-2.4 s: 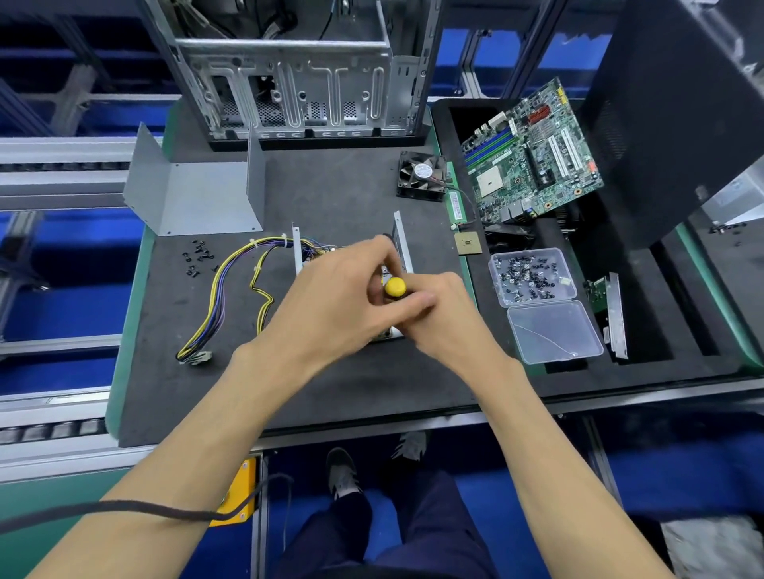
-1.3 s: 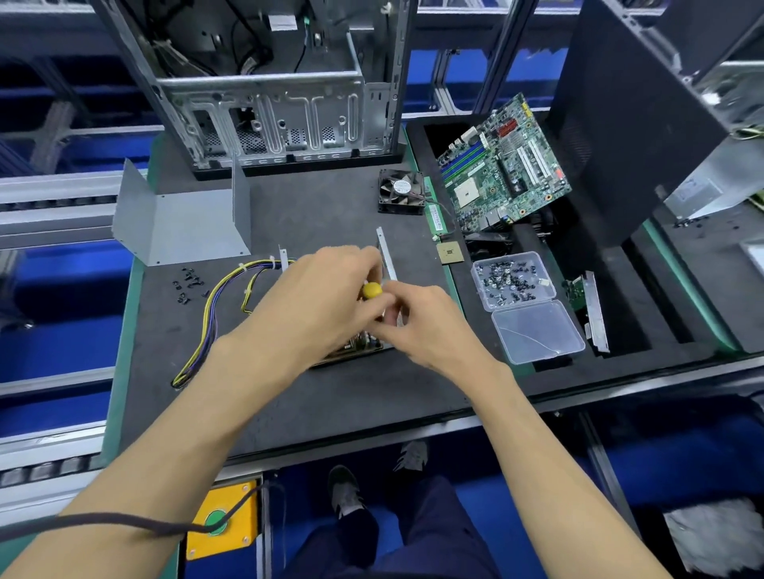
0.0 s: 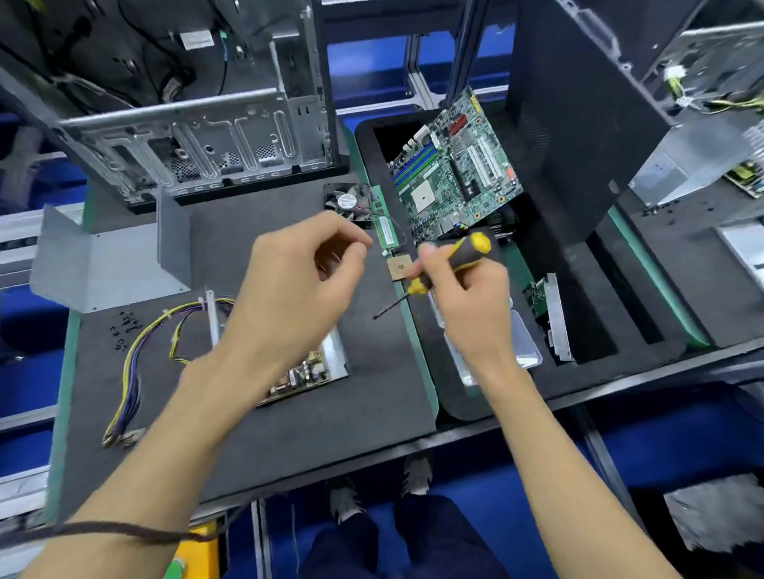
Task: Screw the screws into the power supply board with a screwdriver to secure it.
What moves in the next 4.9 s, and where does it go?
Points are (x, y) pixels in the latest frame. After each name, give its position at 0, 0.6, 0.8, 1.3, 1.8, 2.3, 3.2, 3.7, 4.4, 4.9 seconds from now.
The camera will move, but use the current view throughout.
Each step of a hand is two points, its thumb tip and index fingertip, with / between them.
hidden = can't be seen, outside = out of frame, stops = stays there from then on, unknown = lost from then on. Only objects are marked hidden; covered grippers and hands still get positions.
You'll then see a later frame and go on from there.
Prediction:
yellow and black screwdriver: (434, 273) (543, 251) (540, 247) (501, 247) (414, 242) (354, 244) (271, 280) (277, 286) (277, 297) (255, 365)
small black screw: hidden hidden hidden hidden hidden hidden (175, 305) (183, 310) (179, 320) hidden
left hand: (355, 249)/(370, 250) (438, 300)/(443, 303) (439, 299)/(439, 300) (435, 260)/(439, 255) (342, 267)/(347, 263) (270, 273)/(279, 270) (170, 307)/(179, 303) (177, 313)/(186, 309) (166, 313)/(214, 317) (199, 390)/(212, 393)
right hand: (424, 244)/(408, 278) (547, 219)/(523, 249) (547, 216)/(522, 246) (516, 224)/(503, 235) (427, 216)/(416, 232) (370, 214)/(347, 234) (290, 243)/(253, 272) (294, 248)/(256, 281) (299, 259)/(263, 296) (222, 358)/(231, 395)

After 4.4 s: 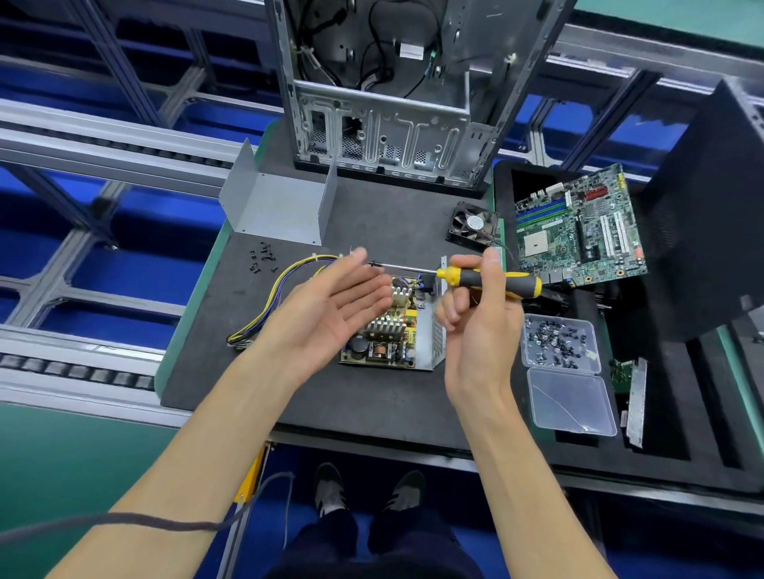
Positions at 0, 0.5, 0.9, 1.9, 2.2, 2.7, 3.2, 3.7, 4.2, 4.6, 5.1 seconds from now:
yellow and black screwdriver: (457, 276) (401, 324) (385, 329) (376, 331) (351, 323) (353, 326) (362, 323) (355, 323) (349, 330) (359, 326) (619, 331)
left hand: (363, 255)/(383, 272) (323, 328)/(332, 335) (317, 330)/(337, 328) (319, 333)/(338, 329) (371, 312)/(351, 300) (372, 323)/(360, 311) (377, 327)/(367, 308) (380, 319)/(364, 308) (368, 334)/(367, 319) (392, 334)/(361, 319) (529, 307)/(540, 311)
right hand: (487, 253)/(450, 270) (380, 307)/(370, 340) (365, 316)/(359, 343) (349, 321)/(352, 345) (339, 336)/(353, 353) (345, 345)/(348, 357) (345, 339)/(335, 343) (342, 339)/(338, 354) (340, 344)/(334, 352) (343, 338)/(348, 355) (630, 315)/(617, 327)

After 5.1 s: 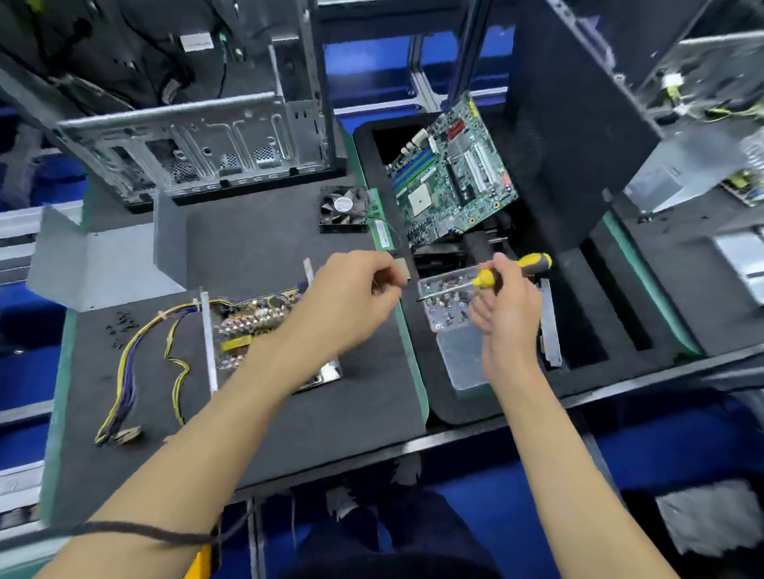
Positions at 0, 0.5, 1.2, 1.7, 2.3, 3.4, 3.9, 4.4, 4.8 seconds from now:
yellow and black screwdriver: (485, 278) (538, 273) (524, 264) (518, 260) (442, 239) (297, 231) (281, 241) (280, 250) (280, 251)
small black screw: hidden hidden hidden hidden (374, 253) (256, 275) hidden hidden hidden
left hand: (389, 289)/(402, 288) (426, 295)/(425, 298) (433, 295)/(428, 291) (442, 262)/(447, 267) (369, 256)/(376, 256) (258, 302)/(254, 318) (256, 304)/(266, 309) stops
right hand: (491, 257)/(480, 275) (541, 261)/(540, 271) (529, 253)/(527, 266) (525, 247)/(520, 259) (450, 222)/(443, 241) (283, 216)/(294, 240) (261, 240)/(275, 256) (260, 250)/(276, 266) (258, 254)/(278, 270)

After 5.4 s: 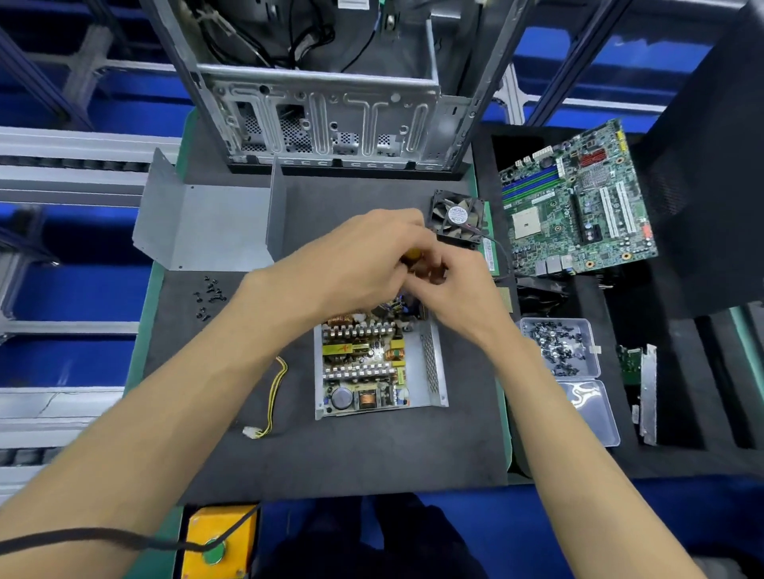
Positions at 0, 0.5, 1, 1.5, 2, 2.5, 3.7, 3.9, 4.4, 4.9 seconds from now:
left hand: (409, 267)/(433, 260) (431, 253)/(423, 241) (426, 265)/(435, 245) (437, 256)/(432, 237) (421, 262)/(433, 260) (424, 260)/(407, 249) (420, 268)/(433, 260) (440, 261)/(408, 250) (420, 274)/(443, 271) (426, 254)/(424, 247)
right hand: (403, 274)/(410, 279) (403, 267)/(418, 280) (400, 270)/(425, 283) (397, 274)/(422, 288) (395, 273)/(419, 292) (390, 276)/(420, 290) (395, 276)/(416, 292) (392, 278)/(418, 293) (394, 276)/(423, 290) (388, 274)/(420, 285)

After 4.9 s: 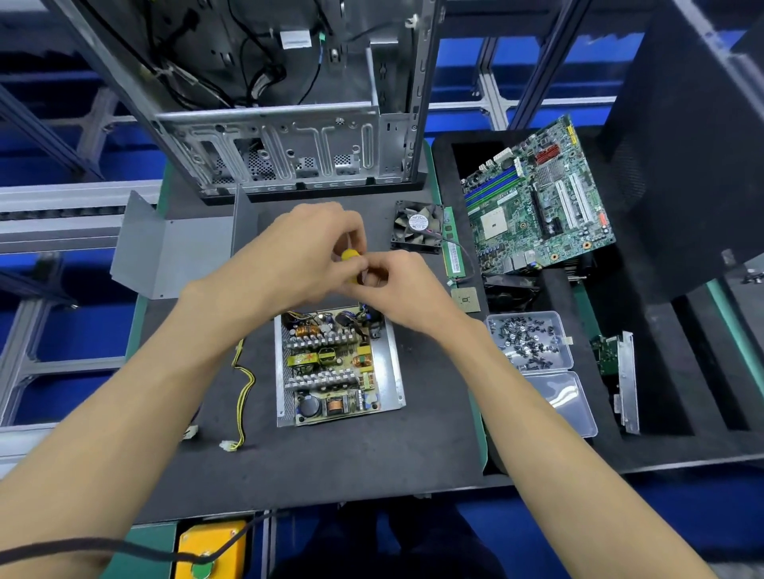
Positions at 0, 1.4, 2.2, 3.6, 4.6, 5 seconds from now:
yellow and black screwdriver: (353, 261) (542, 241) (637, 316) (628, 317) (490, 259) (433, 257)
small black screw: hidden hidden hidden hidden (417, 269) (358, 272)
left hand: (366, 261)/(365, 255) (457, 285)/(473, 288) (506, 333)/(514, 339) (525, 331)/(531, 332) (406, 276)/(412, 274) (349, 279)/(355, 276)
right hand: (340, 284)/(368, 291) (557, 196)/(525, 240) (657, 284)/(627, 311) (650, 285)/(619, 311) (522, 235)/(492, 248) (461, 230)/(429, 244)

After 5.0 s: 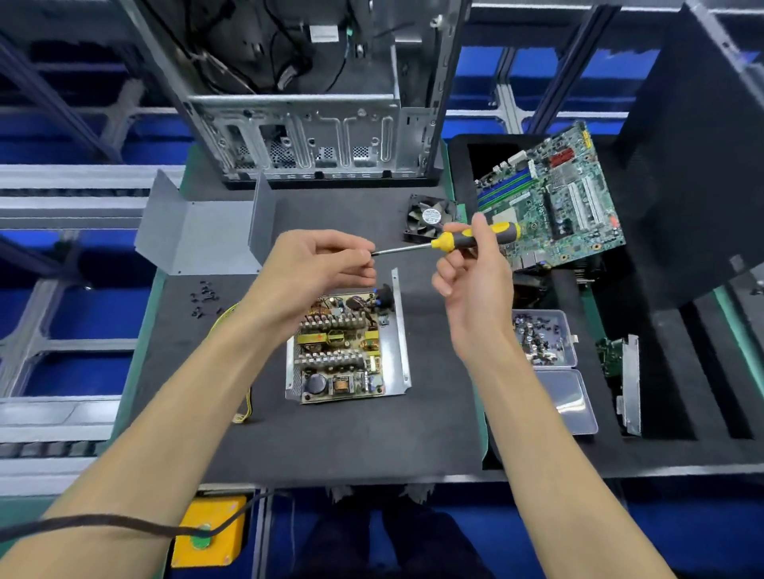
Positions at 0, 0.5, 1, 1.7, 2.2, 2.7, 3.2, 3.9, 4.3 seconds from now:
yellow and black screwdriver: (446, 242) (411, 234) (393, 246) (377, 234) (363, 218) (407, 230) (389, 252) (384, 258) (379, 258)
small black screw: (374, 253) (339, 254) (329, 263) (317, 260) (318, 251) (360, 259) hidden hidden hidden
left hand: (365, 259)/(370, 256) (304, 285)/(295, 270) (281, 281)/(286, 281) (270, 292)/(287, 297) (321, 315)/(298, 296) (328, 297)/(335, 280) (329, 290)/(325, 287) stops
right hand: (476, 218)/(444, 229) (440, 207)/(409, 222) (416, 222)/(387, 236) (392, 208)/(365, 227) (372, 191)/(355, 216) (415, 203)/(396, 228) (385, 234)/(374, 253) (381, 240)/(374, 264) (372, 241)/(367, 263)

